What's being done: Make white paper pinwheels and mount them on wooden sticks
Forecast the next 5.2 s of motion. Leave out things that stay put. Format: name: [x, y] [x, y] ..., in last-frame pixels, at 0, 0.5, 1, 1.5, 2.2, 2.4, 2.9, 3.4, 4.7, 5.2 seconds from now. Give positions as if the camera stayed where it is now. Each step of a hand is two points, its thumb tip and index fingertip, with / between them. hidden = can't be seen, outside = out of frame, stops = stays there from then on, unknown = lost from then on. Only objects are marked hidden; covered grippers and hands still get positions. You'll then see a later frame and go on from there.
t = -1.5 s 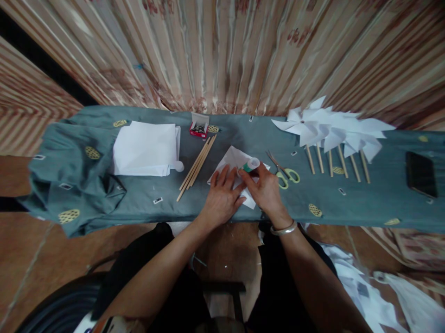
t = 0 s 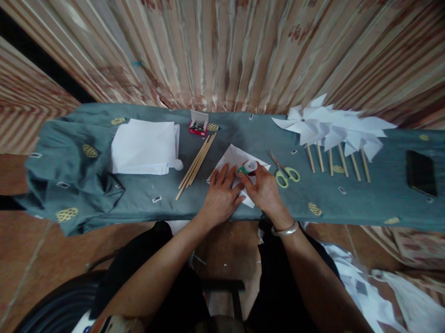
green and white glue stick: [246, 168] [248, 170] [249, 171] [250, 172] [252, 170] [252, 168] [250, 166] [250, 165] [274, 162] [270, 165]
left hand: [243, 197]/[244, 182] [243, 197]/[244, 182] [243, 197]/[244, 183] [243, 197]/[244, 184] [243, 197]/[246, 183] [243, 198]/[247, 181] [243, 197]/[247, 181] [243, 197]/[247, 181] [228, 183]/[231, 164] [178, 169]/[182, 160]
right hand: [239, 172]/[242, 168] [241, 174]/[242, 170] [242, 176]/[243, 171] [243, 176]/[245, 171] [245, 175]/[247, 171] [245, 173]/[248, 171] [244, 171]/[247, 169] [244, 170]/[247, 169] [275, 160]/[271, 165] [274, 163]/[269, 166]

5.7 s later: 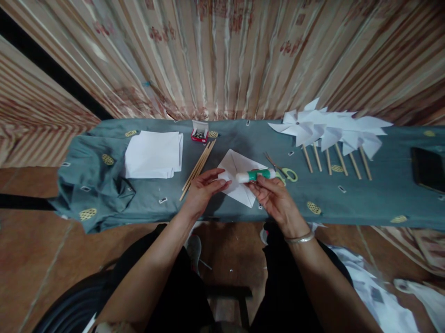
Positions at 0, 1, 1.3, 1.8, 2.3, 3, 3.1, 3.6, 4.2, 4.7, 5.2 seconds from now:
green and white glue stick: [256, 175] [247, 178] [244, 179] [223, 171] [186, 167] stops
white glue stick cap: [225, 176] [227, 180] [227, 181] [208, 177] [177, 175] stops
left hand: [228, 181]/[225, 172] [232, 185]/[229, 176] [233, 188]/[230, 178] [218, 179]/[214, 171] [182, 174]/[181, 170] [238, 199]/[240, 195] [238, 197]/[239, 194] [236, 192]/[239, 191] stops
right hand: [257, 178]/[258, 176] [247, 181]/[251, 176] [242, 181]/[246, 177] [237, 181]/[237, 176] [258, 174]/[257, 172] [257, 192]/[244, 185] [258, 194]/[244, 185] [246, 187]/[244, 187] stops

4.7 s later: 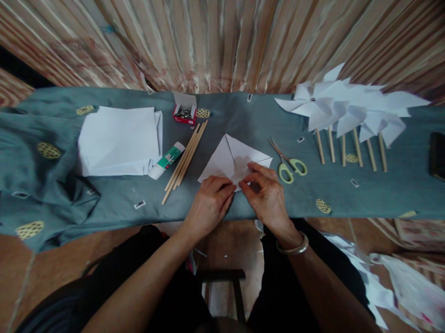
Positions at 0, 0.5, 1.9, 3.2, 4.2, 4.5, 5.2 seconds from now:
white paper square with diagonal cuts: [234, 167] [234, 167] [234, 168] [232, 171] [235, 176] stops
left hand: [233, 193]/[238, 190] [234, 193]/[237, 189] [233, 194]/[237, 189] [212, 183]/[223, 178] [235, 202]/[236, 201] [234, 206]/[234, 206] [233, 206]/[242, 196]
right hand: [242, 182]/[241, 184] [243, 182]/[240, 184] [247, 188]/[232, 174] [260, 167]/[259, 158] [259, 190]/[250, 182] [252, 196]/[248, 187] [244, 187]/[244, 189]

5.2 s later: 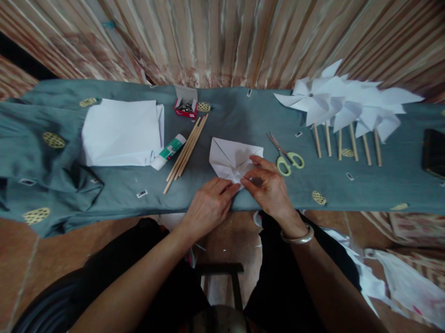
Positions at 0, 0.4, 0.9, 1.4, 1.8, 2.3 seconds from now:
right hand: [243, 179]/[243, 180] [243, 180]/[244, 178] [243, 180]/[243, 179] [243, 181]/[231, 174] [240, 187]/[227, 171] [241, 186]/[228, 175]

